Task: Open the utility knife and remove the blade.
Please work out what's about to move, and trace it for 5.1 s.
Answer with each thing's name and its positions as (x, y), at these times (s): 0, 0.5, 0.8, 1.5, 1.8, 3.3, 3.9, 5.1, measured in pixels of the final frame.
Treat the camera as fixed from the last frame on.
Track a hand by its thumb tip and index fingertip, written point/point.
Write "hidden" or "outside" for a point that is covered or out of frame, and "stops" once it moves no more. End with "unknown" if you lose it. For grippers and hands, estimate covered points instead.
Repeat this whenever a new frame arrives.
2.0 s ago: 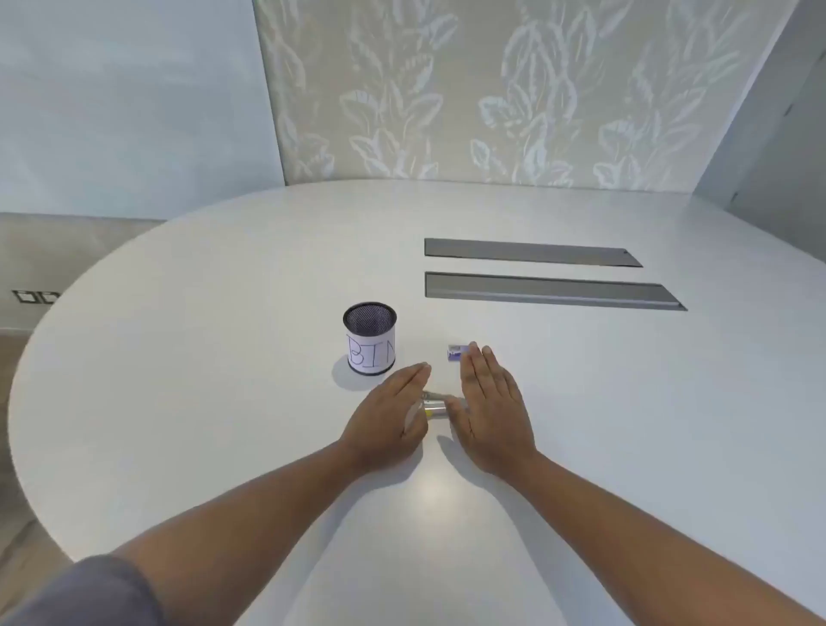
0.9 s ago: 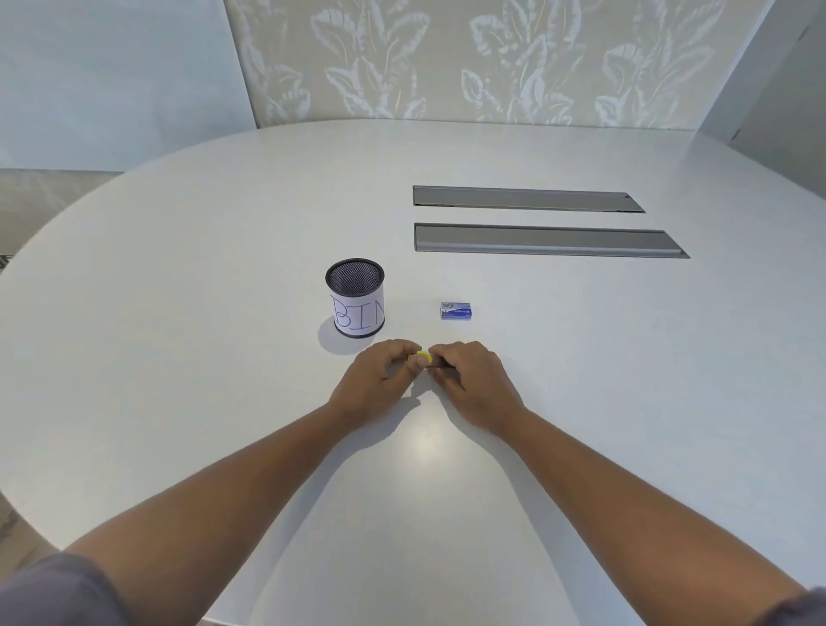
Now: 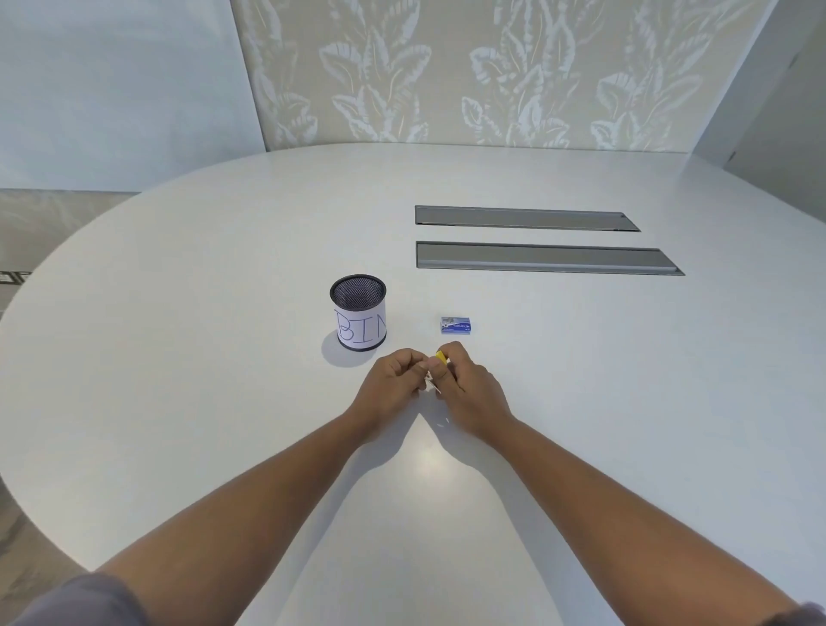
left hand: (428, 362)/(434, 373) (423, 367)/(436, 375) (425, 365)/(438, 375) (415, 358)/(428, 351) (415, 367)/(420, 350) (417, 367)/(428, 366) (415, 367)/(418, 372) (415, 368)/(419, 371)
right hand: (434, 360)/(441, 370) (438, 360)/(445, 373) (438, 361)/(446, 374) (423, 372)/(429, 348) (423, 379)/(432, 352) (428, 375)/(441, 389) stops

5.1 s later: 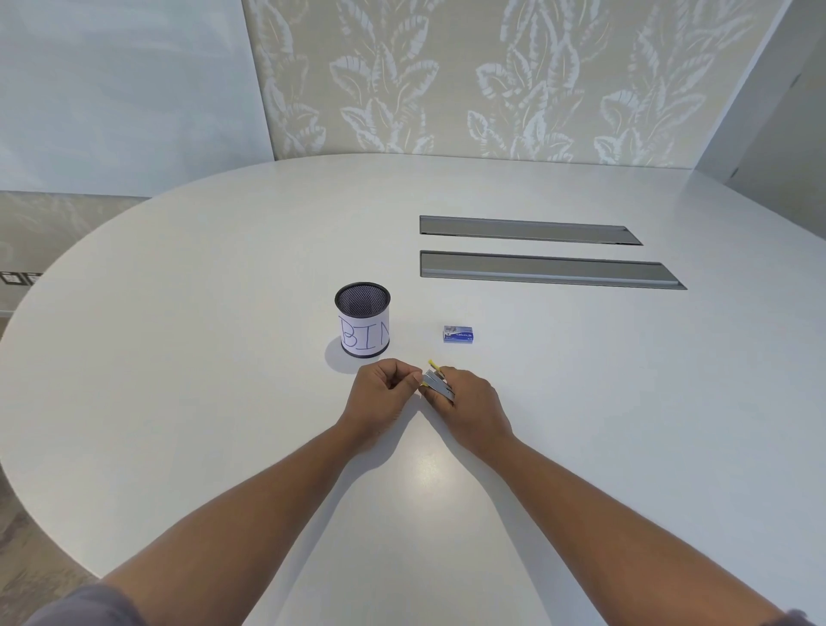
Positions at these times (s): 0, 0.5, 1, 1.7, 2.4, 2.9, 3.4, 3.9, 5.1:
left hand: (417, 376)/(421, 379) (416, 376)/(420, 379) (417, 375)/(421, 379) (416, 376)/(421, 379) (417, 375)/(421, 379) (417, 375)/(421, 379) (417, 373)/(420, 378) (415, 357)/(438, 361) (419, 361)/(419, 385)
right hand: (425, 382)/(440, 393) (426, 383)/(439, 390) (424, 382)/(438, 387) (425, 382)/(438, 389) (426, 383)/(435, 388) (424, 382)/(436, 375) (425, 383)/(437, 369) (423, 383)/(429, 380) (431, 378)/(437, 385)

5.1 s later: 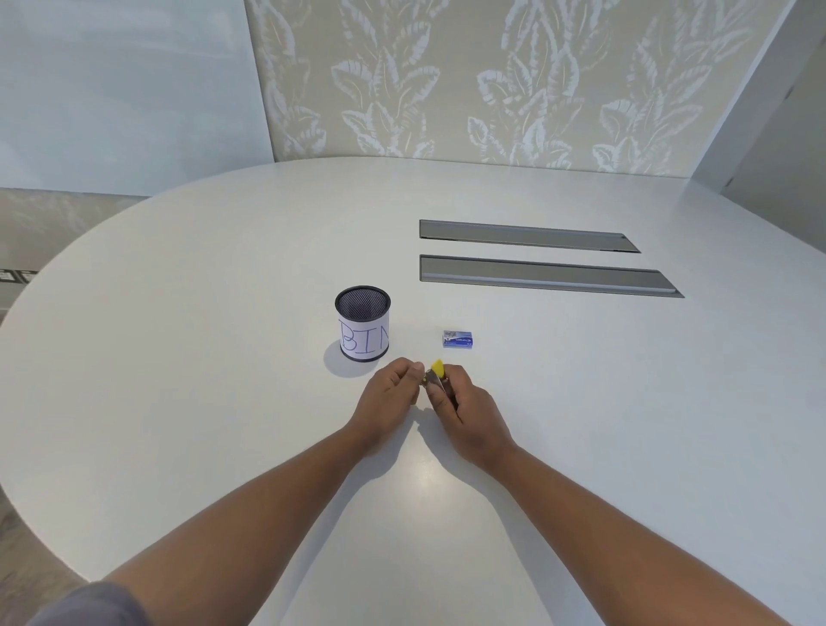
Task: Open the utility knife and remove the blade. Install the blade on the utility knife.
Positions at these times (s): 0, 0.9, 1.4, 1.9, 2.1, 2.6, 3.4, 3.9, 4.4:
silver and yellow hinged metal tool: (440, 382) (447, 379) (449, 388) (436, 392) (437, 394) (442, 401) (435, 413) (435, 427) (437, 431)
left hand: (419, 366)/(419, 390) (423, 364)/(430, 398) (420, 358)/(408, 390) (413, 363)/(420, 376) (410, 367)/(418, 371) (408, 369)/(416, 369) (423, 373)/(432, 372) (438, 376)/(439, 362) (437, 381)/(436, 370)
right hand: (431, 383)/(437, 390) (440, 371)/(441, 384) (465, 361)/(469, 382) (440, 374)/(453, 386) (445, 379)/(457, 389) (460, 411)/(481, 414) (435, 421)/(447, 428) (435, 395)/(447, 401) (438, 398)/(442, 400)

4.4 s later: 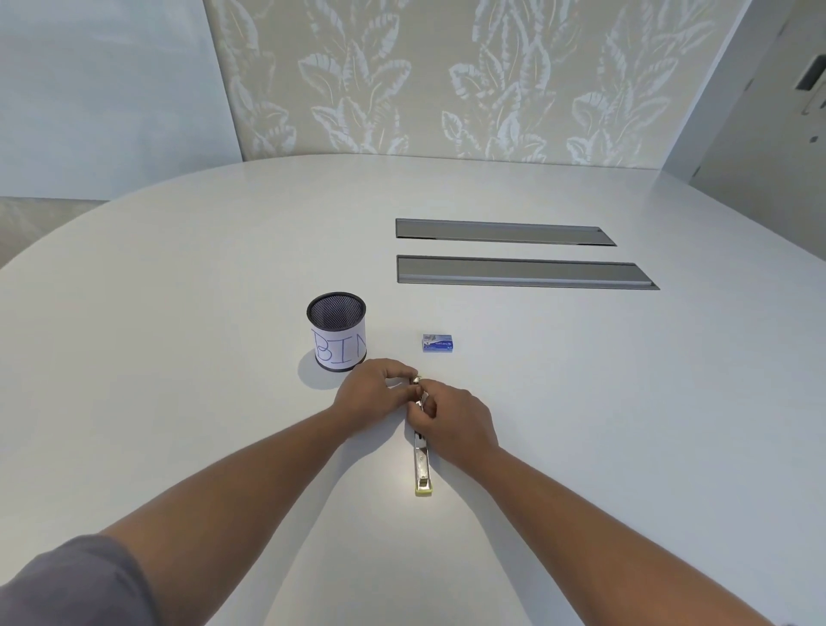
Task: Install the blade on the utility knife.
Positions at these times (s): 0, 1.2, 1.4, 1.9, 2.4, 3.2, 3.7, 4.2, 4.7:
left hand: (417, 388)/(416, 377) (405, 391)/(422, 378) (402, 392)/(422, 374) (420, 387)/(417, 381) (421, 387)/(414, 386) (417, 376)/(416, 382) (413, 393)/(410, 377) (405, 385)/(409, 379) (412, 404)/(418, 399)
right hand: (419, 407)/(423, 409) (414, 406)/(426, 401) (414, 408)/(417, 390) (416, 412)/(416, 401) (416, 421)/(420, 415) stops

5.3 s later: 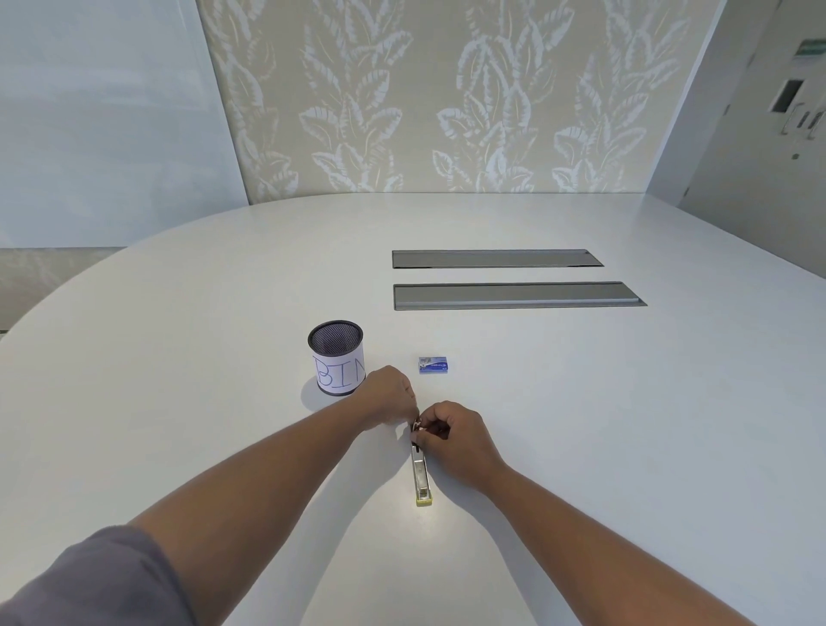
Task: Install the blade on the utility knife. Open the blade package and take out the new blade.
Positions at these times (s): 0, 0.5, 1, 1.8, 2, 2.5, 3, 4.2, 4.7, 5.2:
left hand: (406, 420)/(409, 413) (404, 421)/(403, 416) (390, 402)/(403, 405) (419, 417)/(411, 418) (416, 414)/(408, 418) (413, 417)/(406, 410) (412, 419)/(404, 397) (405, 400)/(399, 374) (331, 331)/(339, 328) (356, 321)/(369, 315)
right hand: (416, 438)/(419, 431) (418, 439)/(419, 430) (418, 438)/(420, 429) (417, 430)/(415, 427) (419, 431)/(415, 423) (419, 432)/(416, 420) (418, 431)/(416, 423) (406, 431)/(411, 410) stops

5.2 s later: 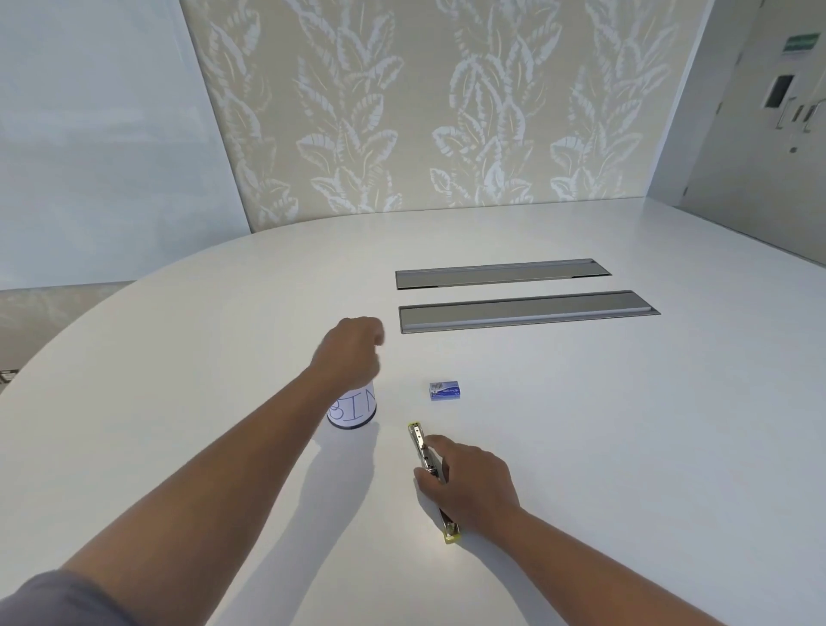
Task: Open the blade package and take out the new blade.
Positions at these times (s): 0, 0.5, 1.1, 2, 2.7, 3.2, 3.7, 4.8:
small silver metal strip: hidden hidden hidden hidden hidden (457, 387) (448, 414) (451, 417)
left hand: (363, 352)/(377, 345) (437, 400)/(430, 373) (449, 399)/(444, 379) (433, 398)/(432, 383) stops
right hand: (424, 466)/(427, 440) (446, 432)/(444, 422) (461, 400)/(456, 374) (462, 388)/(456, 388) (460, 386)/(460, 383) (460, 381)/(458, 380) (451, 413)/(454, 404) (454, 398)/(451, 393)

